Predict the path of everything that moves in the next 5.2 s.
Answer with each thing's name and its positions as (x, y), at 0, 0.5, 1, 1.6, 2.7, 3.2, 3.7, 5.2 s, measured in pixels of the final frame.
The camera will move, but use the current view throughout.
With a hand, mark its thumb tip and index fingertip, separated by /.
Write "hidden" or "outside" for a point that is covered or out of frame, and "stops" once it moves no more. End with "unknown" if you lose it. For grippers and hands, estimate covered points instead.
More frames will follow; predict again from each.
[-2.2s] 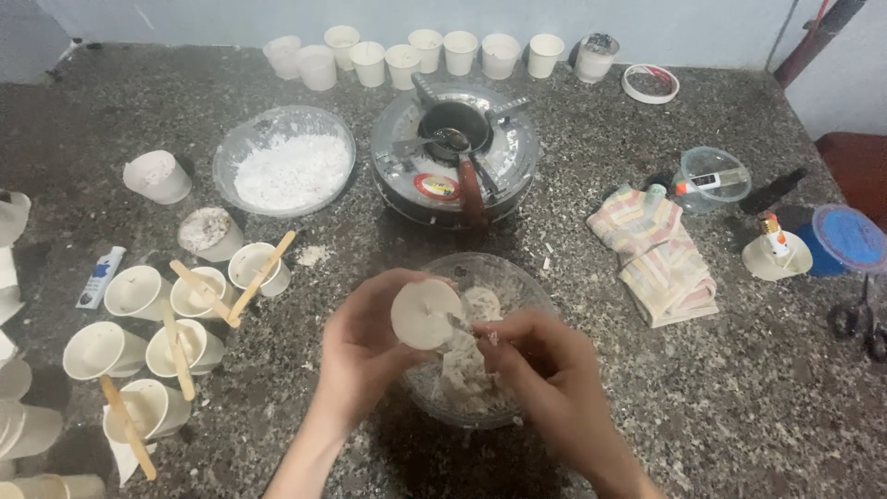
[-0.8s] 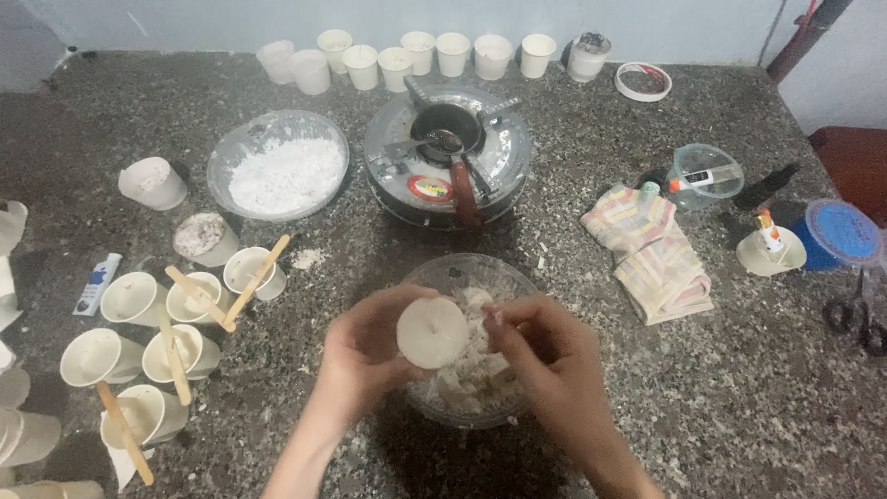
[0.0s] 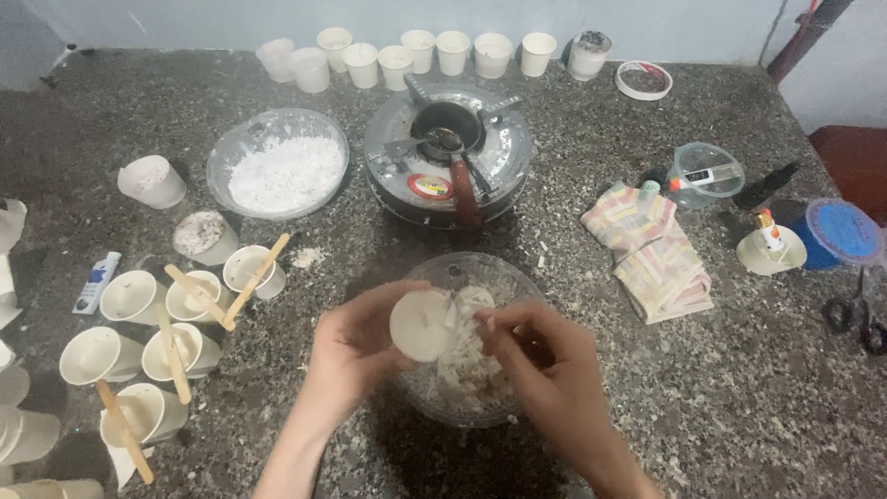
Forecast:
white wax candle: (423, 326) (420, 323) (426, 337) (421, 331) (426, 338) (420, 332) (427, 346) (418, 328)
small metal blade: (468, 317) (451, 341) (476, 318) (453, 329) (455, 327) (453, 345) (454, 342) (450, 354)
left hand: (424, 363)/(425, 290) (427, 355)/(422, 290) (422, 377)/(433, 301) (428, 362)/(424, 298) (425, 372)/(428, 303) (427, 361)/(423, 299) (429, 375)/(428, 312) (426, 357)/(425, 299)
right hand: (483, 328)/(485, 335) (470, 355)/(464, 355) (486, 326)/(485, 329) (477, 342)/(476, 349) (477, 338)/(476, 342) (478, 360)/(475, 356) (477, 353)/(472, 352) (469, 362)/(471, 366)

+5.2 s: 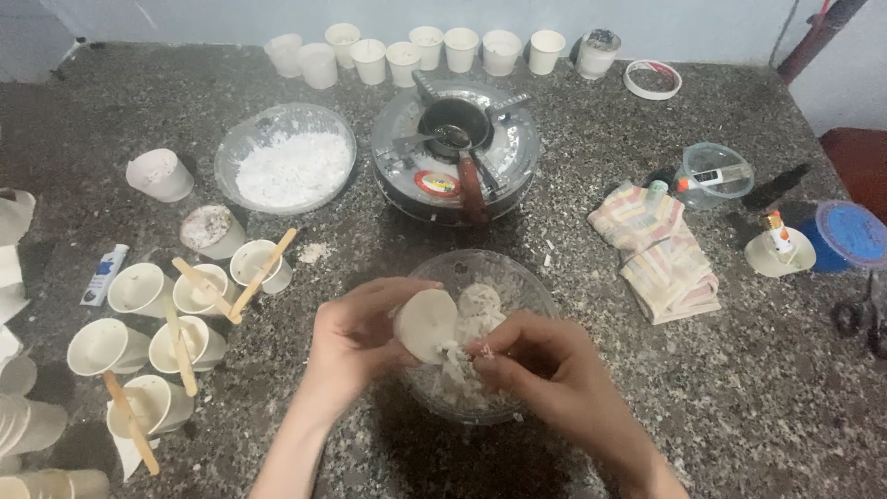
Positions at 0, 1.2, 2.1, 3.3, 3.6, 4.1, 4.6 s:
white wax candle: (425, 326) (430, 332) (421, 292) (433, 304) (435, 305) (434, 304) (428, 302)
small metal blade: (457, 352) (459, 332) (489, 316) (456, 332) (493, 320) (458, 330) (450, 340)
left hand: (433, 355)/(433, 296) (428, 358)/(438, 301) (400, 298)/(418, 249) (431, 342)/(433, 272) (430, 343)/(432, 275) (434, 339)/(433, 275) (429, 339)/(424, 275)
right hand: (476, 361)/(478, 365) (479, 348)/(478, 351) (495, 334)/(486, 323) (480, 343)/(470, 341) (507, 327)/(502, 327) (483, 342)/(469, 334) (475, 350)/(467, 350)

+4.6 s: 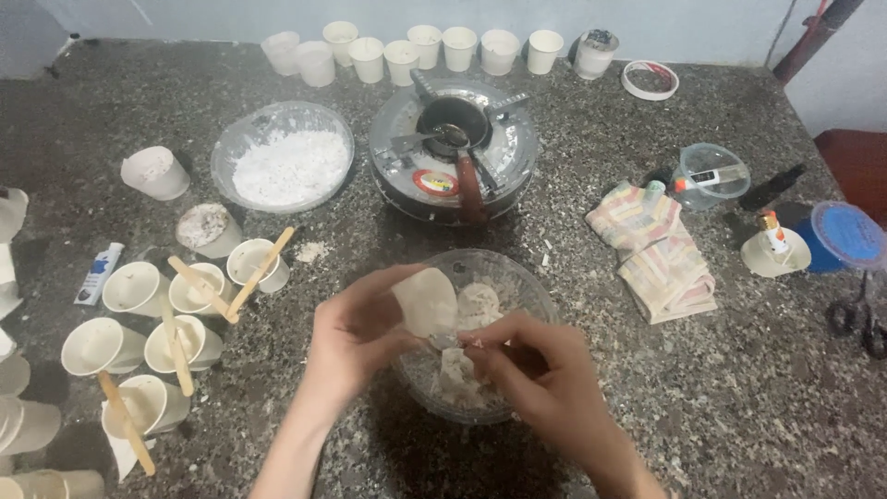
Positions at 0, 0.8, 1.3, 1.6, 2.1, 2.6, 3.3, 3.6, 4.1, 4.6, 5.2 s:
white wax candle: (425, 302) (425, 304) (429, 307) (430, 309) (414, 291) (423, 302) (434, 302) (431, 299) (431, 302) (434, 305) (440, 313)
small metal blade: (448, 341) (453, 339) (453, 331) (469, 320) (479, 299) (474, 309) (476, 306) (459, 326) (460, 326) (467, 317) (484, 307)
left hand: (426, 340)/(422, 275) (425, 339)/(420, 278) (424, 340)/(424, 279) (413, 334)/(430, 281) (432, 322)/(413, 265) (447, 336)/(433, 275) (445, 331)/(440, 256) (449, 331)/(442, 268) (446, 333)/(441, 274) (443, 338)/(441, 278) (452, 347)/(456, 285)
right hand: (473, 351)/(465, 351) (473, 349)/(470, 348) (477, 340)/(469, 340) (485, 336)/(487, 337) (498, 319)/(489, 313) (489, 324)/(481, 322) (492, 323)/(483, 313) (481, 341)/(474, 335) (481, 342)/(479, 346) (490, 332)/(483, 327) (499, 322)/(496, 315)

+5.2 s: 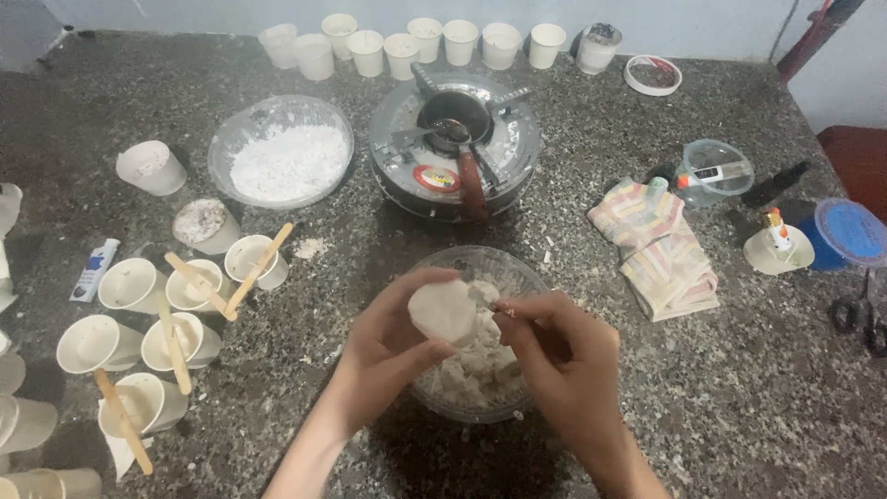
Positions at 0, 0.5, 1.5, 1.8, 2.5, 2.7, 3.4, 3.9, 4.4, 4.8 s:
white wax candle: (442, 310) (441, 309) (437, 308) (437, 308) (435, 309) (436, 309) (434, 304) (423, 298) (429, 297) (438, 310)
small metal blade: (486, 305) (484, 308) (474, 309) (472, 314) (464, 318) (463, 320) (452, 330) (505, 304) (459, 324) (480, 318)
left hand: (454, 345)/(458, 282) (450, 345)/(454, 282) (452, 343)/(449, 281) (449, 342)/(446, 279) (451, 342)/(445, 281) (453, 340)/(445, 280) (452, 338)/(438, 277) (446, 331)/(428, 270) (448, 329)/(433, 269) (453, 347)/(447, 288)
right hand: (501, 320)/(498, 313) (496, 320)/(494, 315) (494, 328)/(492, 322) (495, 331)/(490, 329) (484, 335)/(487, 338) (485, 337)/(482, 339) (474, 345)/(472, 345) (505, 312)/(507, 326) (478, 341)/(479, 343) (497, 327)/(496, 328)

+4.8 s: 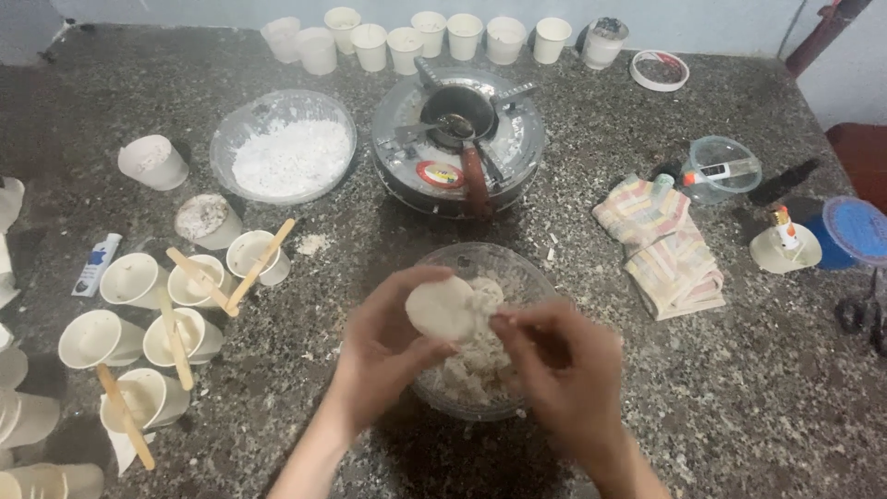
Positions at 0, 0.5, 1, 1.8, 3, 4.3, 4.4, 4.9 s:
small metal blade: (484, 316) (476, 319) (466, 327) (484, 312) (465, 329) (492, 311) (469, 320) (467, 317)
left hand: (456, 345)/(450, 287) (454, 347)/(438, 274) (452, 345)/(432, 266) (454, 354)/(445, 276) (452, 349)/(441, 271) (455, 353)/(449, 273) (452, 348)/(444, 266) (448, 346)/(438, 266)
right hand: (500, 325)/(499, 327) (487, 336)/(491, 339) (483, 341)/(483, 342) (497, 323)/(501, 327) (480, 341)/(489, 345) (506, 319)/(501, 328) (485, 334)/(484, 339) (486, 329)/(492, 334)

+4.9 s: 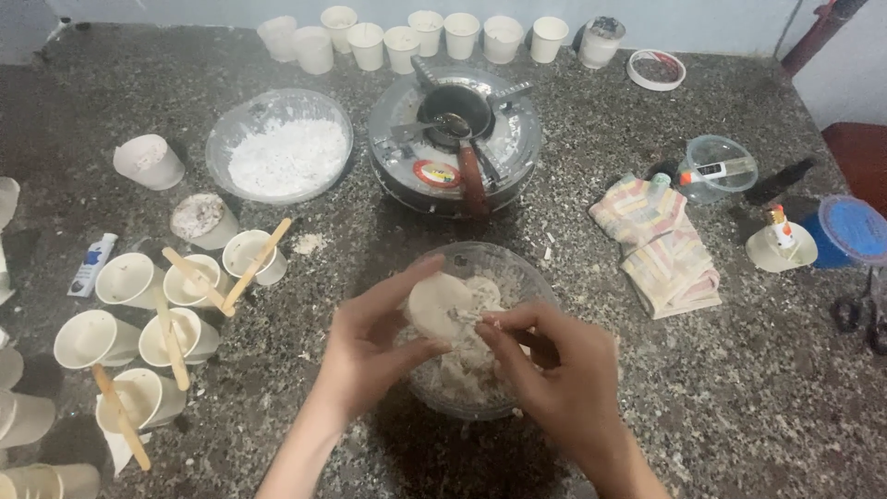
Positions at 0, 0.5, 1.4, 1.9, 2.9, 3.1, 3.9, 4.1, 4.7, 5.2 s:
white wax candle: (439, 305) (432, 302) (434, 305) (447, 317) (429, 295) (424, 291) (431, 308) (429, 305) (430, 310) (433, 312)
small metal blade: (466, 317) (464, 331) (459, 320) (507, 297) (471, 315) (487, 308) (486, 308) (466, 334) (460, 335) (473, 315)
left hand: (446, 346)/(436, 266) (447, 345)/(430, 263) (446, 348)/(434, 265) (457, 358)/(450, 273) (449, 331)/(426, 264) (441, 330)/(417, 259) (447, 351)/(427, 275) (446, 347)/(427, 273) (441, 351)/(435, 274) (440, 348)/(446, 274)
right hand: (484, 329)/(490, 334) (479, 342)/(488, 347) (474, 337)/(482, 339) (511, 305)/(521, 311) (480, 329)/(485, 337) (489, 322)/(494, 334) (498, 323)/(501, 330) (480, 347)/(486, 352) (476, 351)/(475, 348) (493, 325)/(491, 326)

